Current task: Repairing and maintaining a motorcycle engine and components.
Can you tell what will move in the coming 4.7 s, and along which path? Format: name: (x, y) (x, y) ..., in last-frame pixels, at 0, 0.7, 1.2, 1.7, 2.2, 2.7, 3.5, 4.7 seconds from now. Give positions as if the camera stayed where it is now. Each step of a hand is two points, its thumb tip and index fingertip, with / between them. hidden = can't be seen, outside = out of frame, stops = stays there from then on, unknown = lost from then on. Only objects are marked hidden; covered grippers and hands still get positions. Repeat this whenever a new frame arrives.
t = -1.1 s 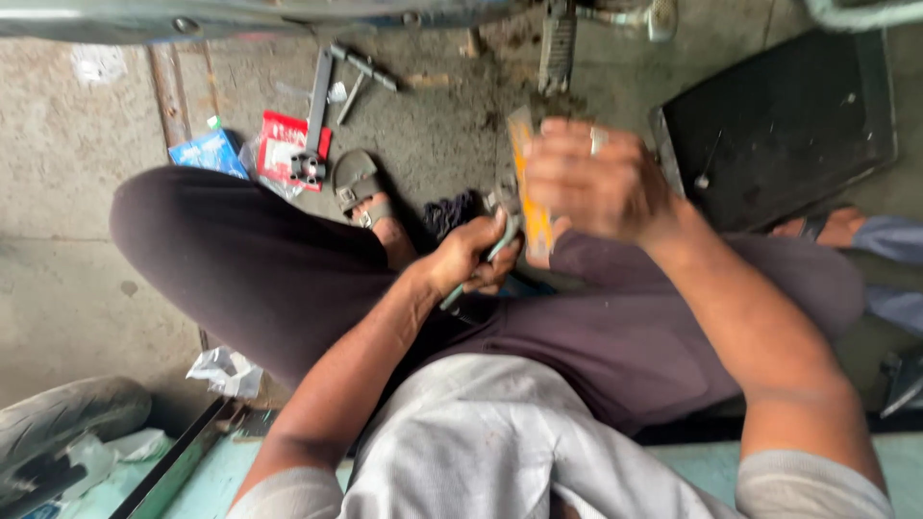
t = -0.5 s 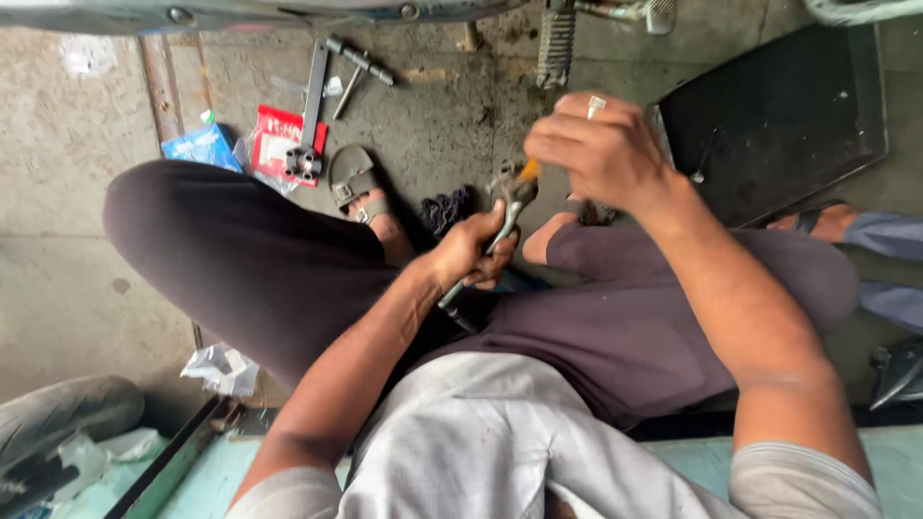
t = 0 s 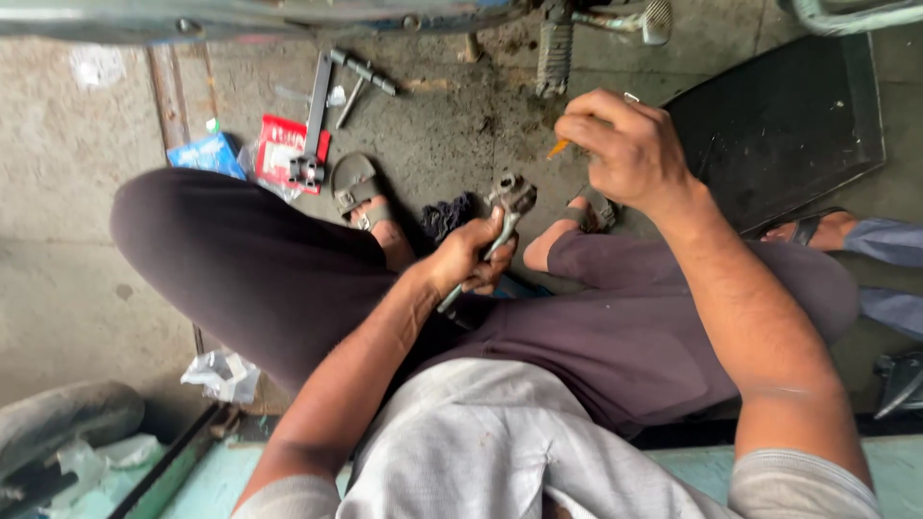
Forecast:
metal kick-start lever: (506, 225) (511, 231) (506, 224) (508, 219) (489, 210) (413, 169) (405, 125) (445, 127)
flat orange blade tool: (562, 144) (550, 165) (563, 131) (548, 150) (545, 164) (542, 172) (530, 196) hidden
dark cloth rag: (448, 216) (448, 216) (448, 216) (448, 216) (448, 216) (448, 216) (523, 122) (541, 165)
left hand: (497, 204)/(491, 258) (502, 206)/(494, 259) (498, 204)/(490, 259) (502, 204)/(492, 259) (487, 204)/(487, 256) (409, 174)/(443, 210) (396, 137)/(397, 163) (442, 143)/(442, 175)
right hand: (591, 139)/(564, 134) (558, 147)/(558, 143) (584, 134)/(566, 129) (568, 133)/(563, 137) (568, 151)/(550, 142) (557, 181)/(550, 170) (532, 146)/(515, 116) (545, 130)/(564, 111)

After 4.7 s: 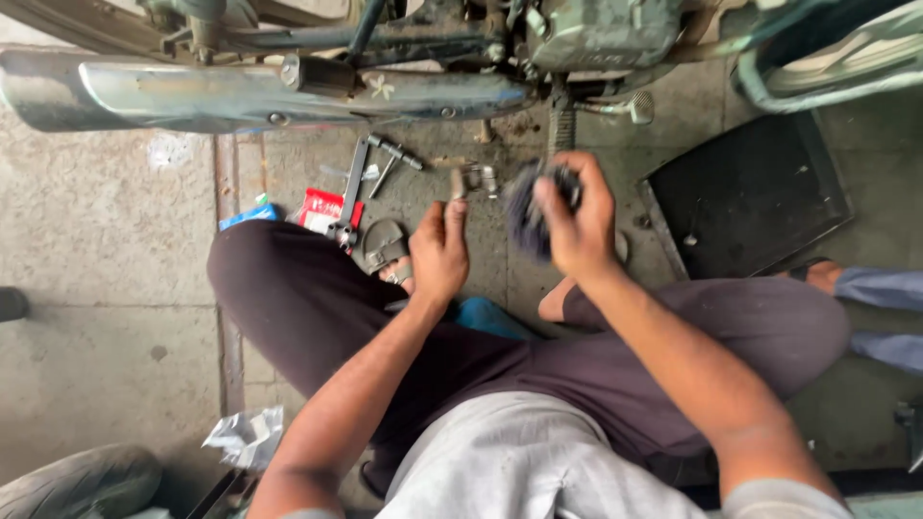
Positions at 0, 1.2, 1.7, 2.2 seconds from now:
dark cloth rag: (537, 209) (492, 257) stops
right hand: (538, 187)/(552, 174) (511, 227)/(504, 220) (503, 200)/(503, 200) (496, 205)/(506, 202)

